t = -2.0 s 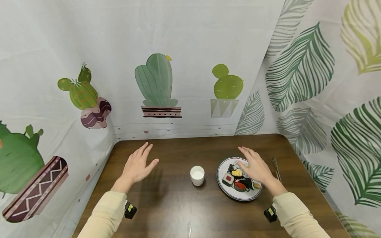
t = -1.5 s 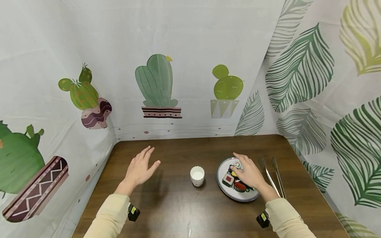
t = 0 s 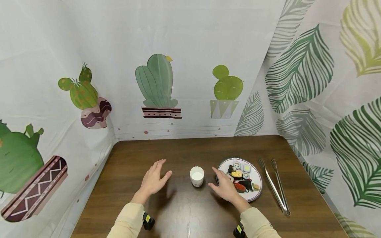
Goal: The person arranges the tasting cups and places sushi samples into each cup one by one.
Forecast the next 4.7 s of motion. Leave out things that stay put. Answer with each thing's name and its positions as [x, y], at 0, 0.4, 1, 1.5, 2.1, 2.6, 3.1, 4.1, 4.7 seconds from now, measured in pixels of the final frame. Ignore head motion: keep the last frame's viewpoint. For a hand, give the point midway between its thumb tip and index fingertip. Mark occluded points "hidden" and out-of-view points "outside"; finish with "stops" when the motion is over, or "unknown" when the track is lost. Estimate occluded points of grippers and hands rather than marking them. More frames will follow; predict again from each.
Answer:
left hand: [169, 166] [173, 168] [176, 170] [178, 171] [181, 170] [183, 170] [186, 169] [192, 169] [192, 172]
right hand: [212, 176] [207, 177] [203, 179] [201, 180] [199, 178] [199, 179] [199, 180] [196, 180] [195, 181]

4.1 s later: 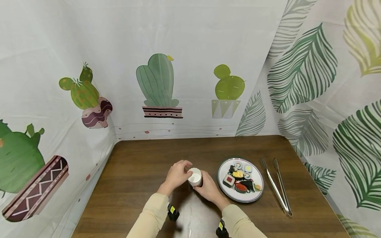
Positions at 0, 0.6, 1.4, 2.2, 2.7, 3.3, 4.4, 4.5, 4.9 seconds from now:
white paper cup: hidden hidden [194, 176] [192, 175] [186, 169] [173, 163] [153, 163] [152, 163] [147, 165]
left hand: [193, 169] [193, 172] [193, 170] [193, 167] [187, 161] [172, 157] [150, 159] [147, 160] [142, 163]

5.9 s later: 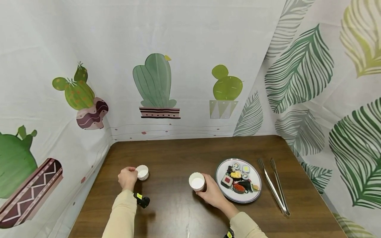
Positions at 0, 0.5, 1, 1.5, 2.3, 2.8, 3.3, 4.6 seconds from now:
left hand: [135, 171] [136, 172] [136, 171] [139, 163] [161, 158] [175, 161] [187, 166] [192, 176]

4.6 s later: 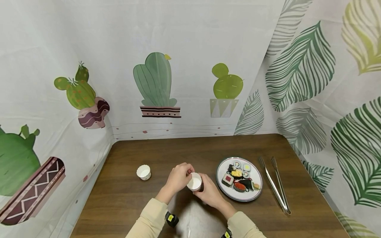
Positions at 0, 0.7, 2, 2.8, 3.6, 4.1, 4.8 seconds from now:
white paper cup: [194, 181] [194, 180] [181, 169] [168, 167] [167, 170] stops
left hand: [193, 174] [193, 172] [180, 161] [166, 161] [164, 164] stops

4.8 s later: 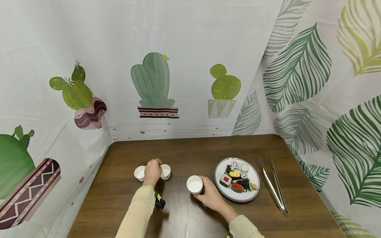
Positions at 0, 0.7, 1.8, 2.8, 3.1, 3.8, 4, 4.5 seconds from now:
white paper cup: hidden hidden hidden [195, 184] [195, 183] [190, 173] [188, 170] [184, 167]
left hand: [161, 166] [169, 160] [195, 173] [195, 176] [195, 174] [190, 165] [187, 162] [183, 159]

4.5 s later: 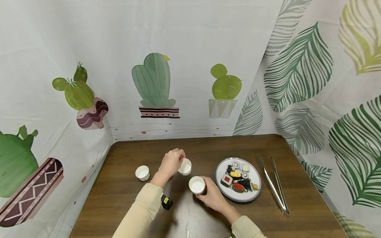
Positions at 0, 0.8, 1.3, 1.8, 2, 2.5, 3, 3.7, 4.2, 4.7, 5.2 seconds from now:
left hand: [184, 159] [183, 162] [183, 164] [182, 166] [183, 165] [184, 164] [184, 162] [195, 168] [201, 178] stops

